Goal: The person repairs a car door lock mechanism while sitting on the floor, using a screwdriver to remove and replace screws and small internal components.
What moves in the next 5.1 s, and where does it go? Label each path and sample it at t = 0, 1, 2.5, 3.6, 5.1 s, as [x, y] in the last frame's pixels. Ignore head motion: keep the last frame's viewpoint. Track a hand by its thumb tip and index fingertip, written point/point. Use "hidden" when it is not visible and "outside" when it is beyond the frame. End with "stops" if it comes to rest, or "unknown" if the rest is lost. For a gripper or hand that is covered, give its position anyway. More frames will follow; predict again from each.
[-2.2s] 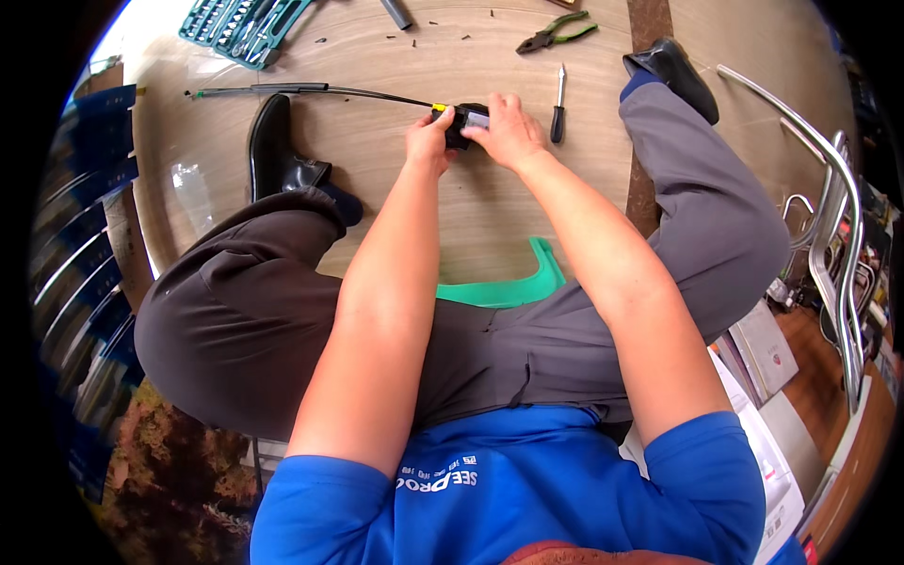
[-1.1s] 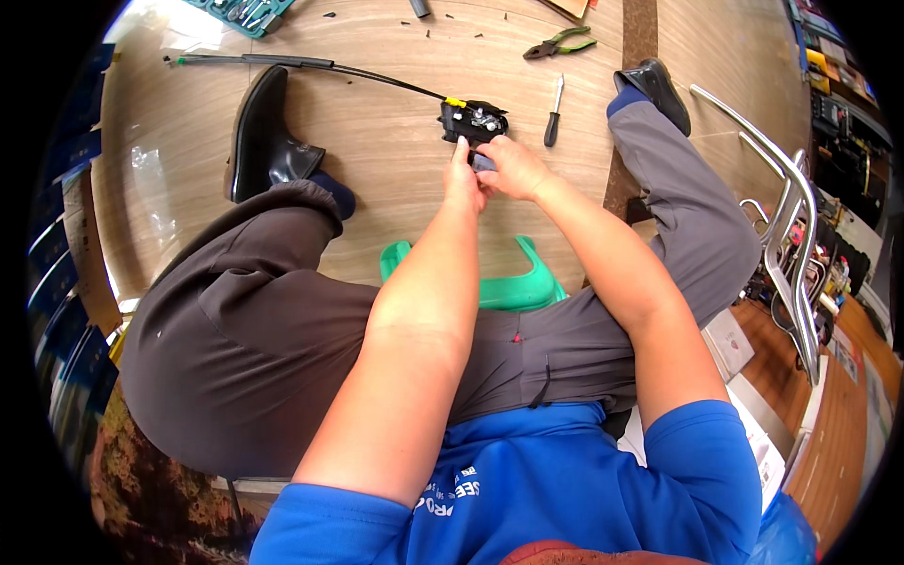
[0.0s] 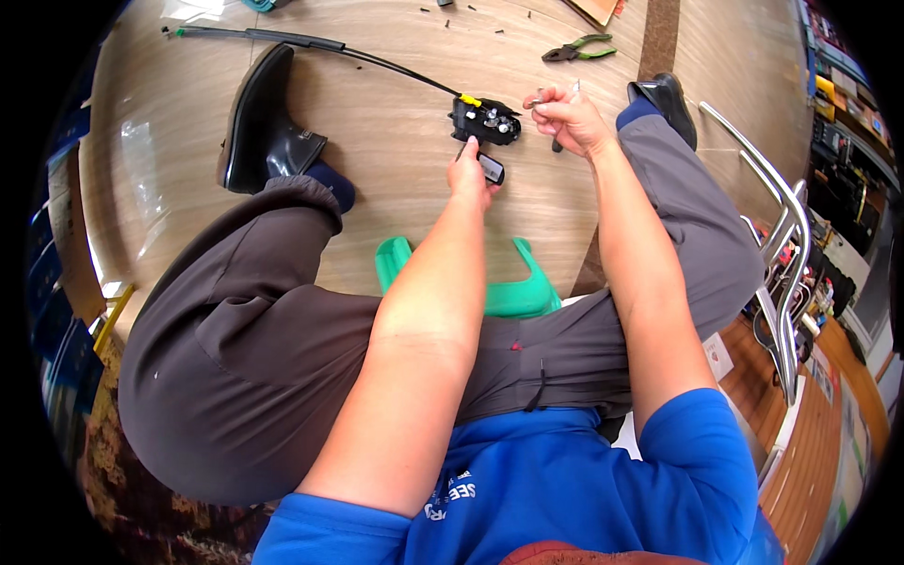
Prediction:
black plastic cover with white label: [489, 168] [497, 160] [503, 122] [491, 116] [484, 113]
left hand: [469, 135]/[480, 149] [458, 130]/[496, 139] [448, 120]/[448, 123] [465, 117]/[461, 114] [462, 111]/[461, 113]
right hand: [535, 111]/[534, 105] [570, 80]/[536, 85] [500, 136]/[516, 116] [494, 136]/[510, 117] [489, 133]/[501, 119]

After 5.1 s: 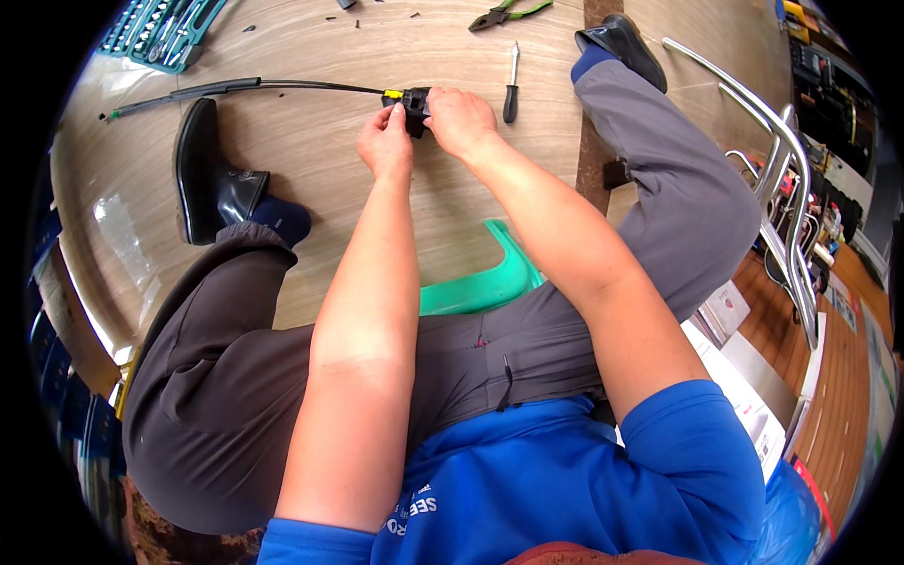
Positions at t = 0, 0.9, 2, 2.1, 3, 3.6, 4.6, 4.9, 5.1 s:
left hand: [397, 106]/[398, 108] [418, 111]/[405, 109] [404, 109]/[400, 117] [401, 112]/[397, 119] [398, 96]/[395, 110] [403, 97]/[398, 114] [401, 100]/[393, 115] stops
right hand: [429, 121]/[439, 104] [427, 118]/[437, 100] [415, 120]/[428, 105] [414, 121]/[428, 107] [411, 120]/[426, 103] [416, 121]/[429, 101] [419, 122]/[427, 101] stops

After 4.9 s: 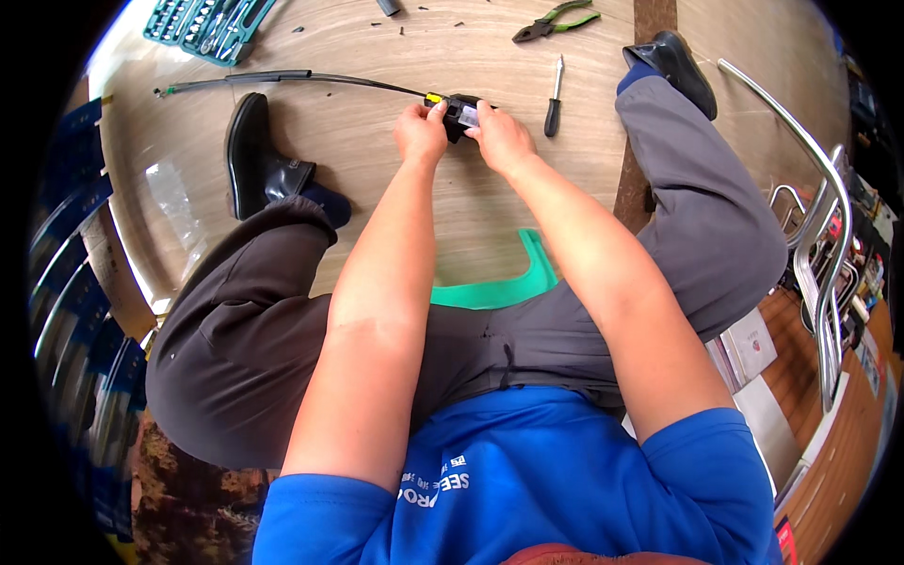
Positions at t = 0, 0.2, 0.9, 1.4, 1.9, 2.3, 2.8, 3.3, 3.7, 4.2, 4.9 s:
black door lock mechanism with cables: [453, 119] [455, 121] [453, 124] [454, 122] [454, 140] [444, 132] [439, 115] [408, 111] [397, 106] [403, 252] [464, 244]
black plastic cover with white label: [466, 114] [466, 117] [464, 119] [467, 121] [465, 139] [453, 133] [448, 134] [412, 131] [400, 131] [425, 293] hidden
left hand: [441, 105]/[433, 120] [442, 109]/[434, 122] [442, 113]/[428, 127] [438, 111]/[426, 124] [441, 136]/[428, 146] [436, 125]/[423, 131] [432, 110]/[410, 100] [388, 118]/[385, 90] [340, 103]/[358, 75] [414, 345]/[283, 189] [501, 312]/[427, 220]
right hand: [469, 132]/[484, 116] [468, 133]/[483, 120] [464, 125]/[487, 110] [464, 125]/[491, 118] [481, 93]/[499, 102] [480, 87]/[492, 97] [480, 85]/[481, 80] [468, 87]/[458, 92] [420, 162]/[456, 95] [464, 306]/[496, 182] [507, 278]/[518, 165]

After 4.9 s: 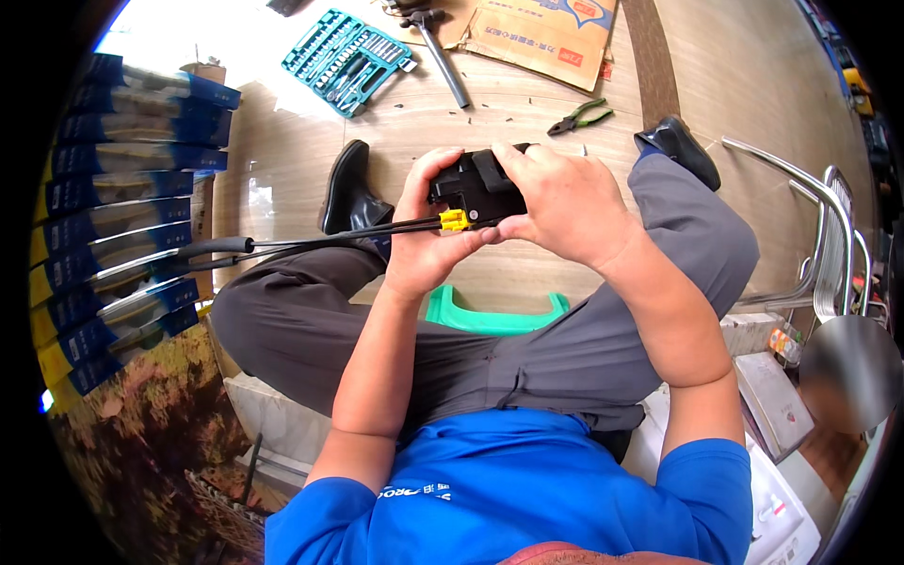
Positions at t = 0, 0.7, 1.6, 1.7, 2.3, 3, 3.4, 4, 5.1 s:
black door lock mechanism with cables: [477, 188] [473, 195] [495, 205] [495, 205] [496, 208] [484, 199] [484, 204] [468, 206] [495, 202]
black plastic cover with white label: hidden hidden [521, 186] [521, 186] [525, 205] [524, 229] [519, 229] [511, 227] [506, 195]
left hand: [497, 235]/[458, 164] [491, 227]/[468, 173] [476, 170]/[464, 159] [472, 171]/[456, 160] [487, 176]/[464, 161] [509, 222]/[465, 152] [496, 208]/[470, 159] [476, 208]/[442, 165] [481, 190]/[472, 181]
right hand: [507, 230]/[510, 149] [489, 232]/[487, 170] [497, 155]/[481, 180] [500, 155]/[483, 180] [502, 175]/[487, 181] [526, 199]/[486, 166] [497, 179]/[475, 187] [474, 178]/[466, 191] [503, 191]/[517, 206]

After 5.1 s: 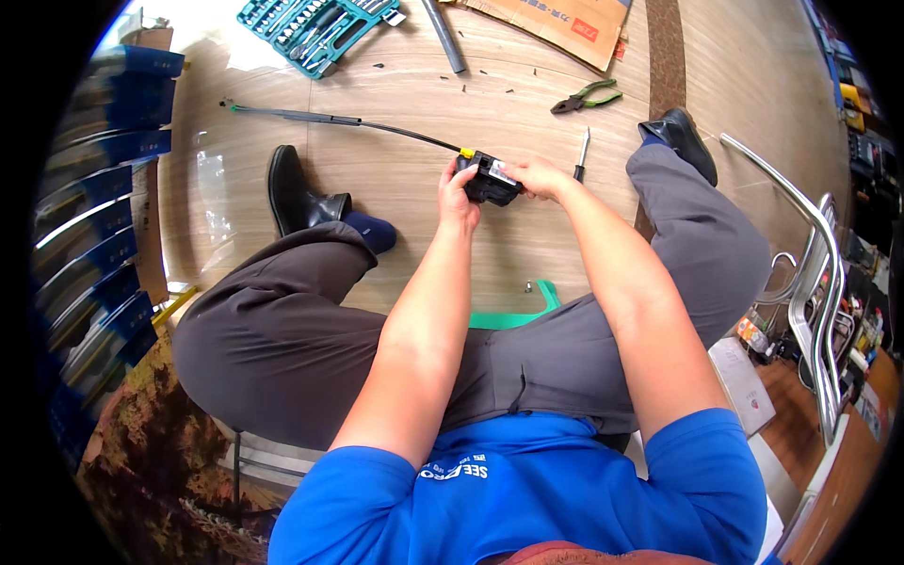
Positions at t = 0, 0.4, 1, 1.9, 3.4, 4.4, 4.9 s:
black door lock mechanism with cables: [487, 181] [501, 182] [502, 181] [502, 166] [521, 147] [509, 148] [508, 149]
black plastic cover with white label: [500, 174] [515, 182] [511, 181] [512, 158] [534, 144] [525, 145] [522, 146]
left hand: [474, 168]/[462, 154] [485, 177]/[471, 168] [487, 170]/[474, 173] [483, 157]/[469, 161] [499, 123]/[494, 136] [469, 132]/[478, 143] [470, 138]/[477, 149]
right hand: [498, 170]/[510, 185] [509, 178]/[526, 180] [510, 183]/[529, 191] [519, 137]/[534, 134] [553, 246]/[562, 247] [530, 282]/[529, 284] [527, 277]/[527, 280]

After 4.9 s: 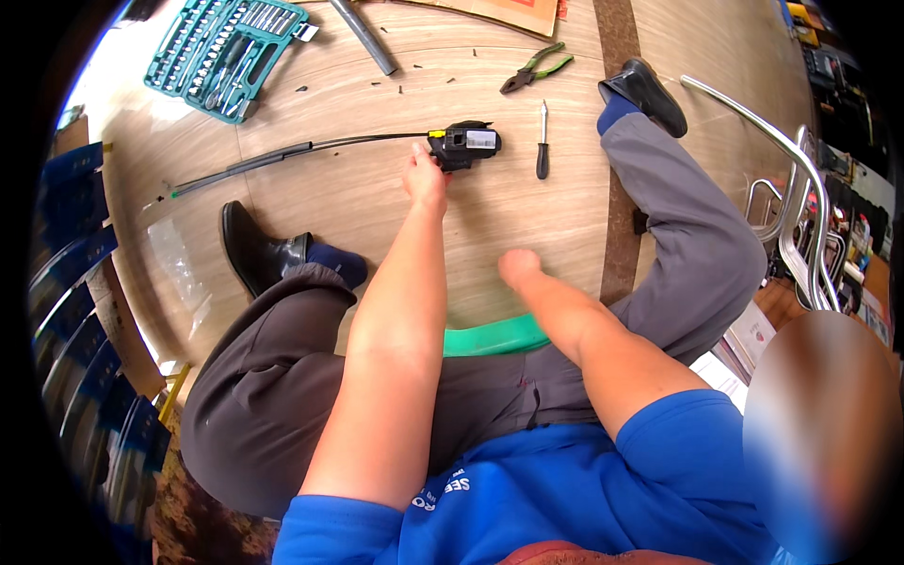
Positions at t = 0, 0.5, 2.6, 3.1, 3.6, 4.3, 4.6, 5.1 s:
left hand: [418, 142]/[427, 150] [369, 92]/[367, 95] [518, 218]/[495, 118] [583, 199]/[564, 117] [599, 186]/[581, 140] [436, 203]/[420, 165] [447, 229]/[435, 190] [561, 251]/[556, 219]
right hand: [509, 266]/[509, 268] [511, 170]/[504, 176] outside/[579, 3] [698, 154]/[674, 150] [714, 245]/[732, 210] [635, 202]/[626, 140] [709, 192]/[704, 120] [712, 198]/[705, 120]

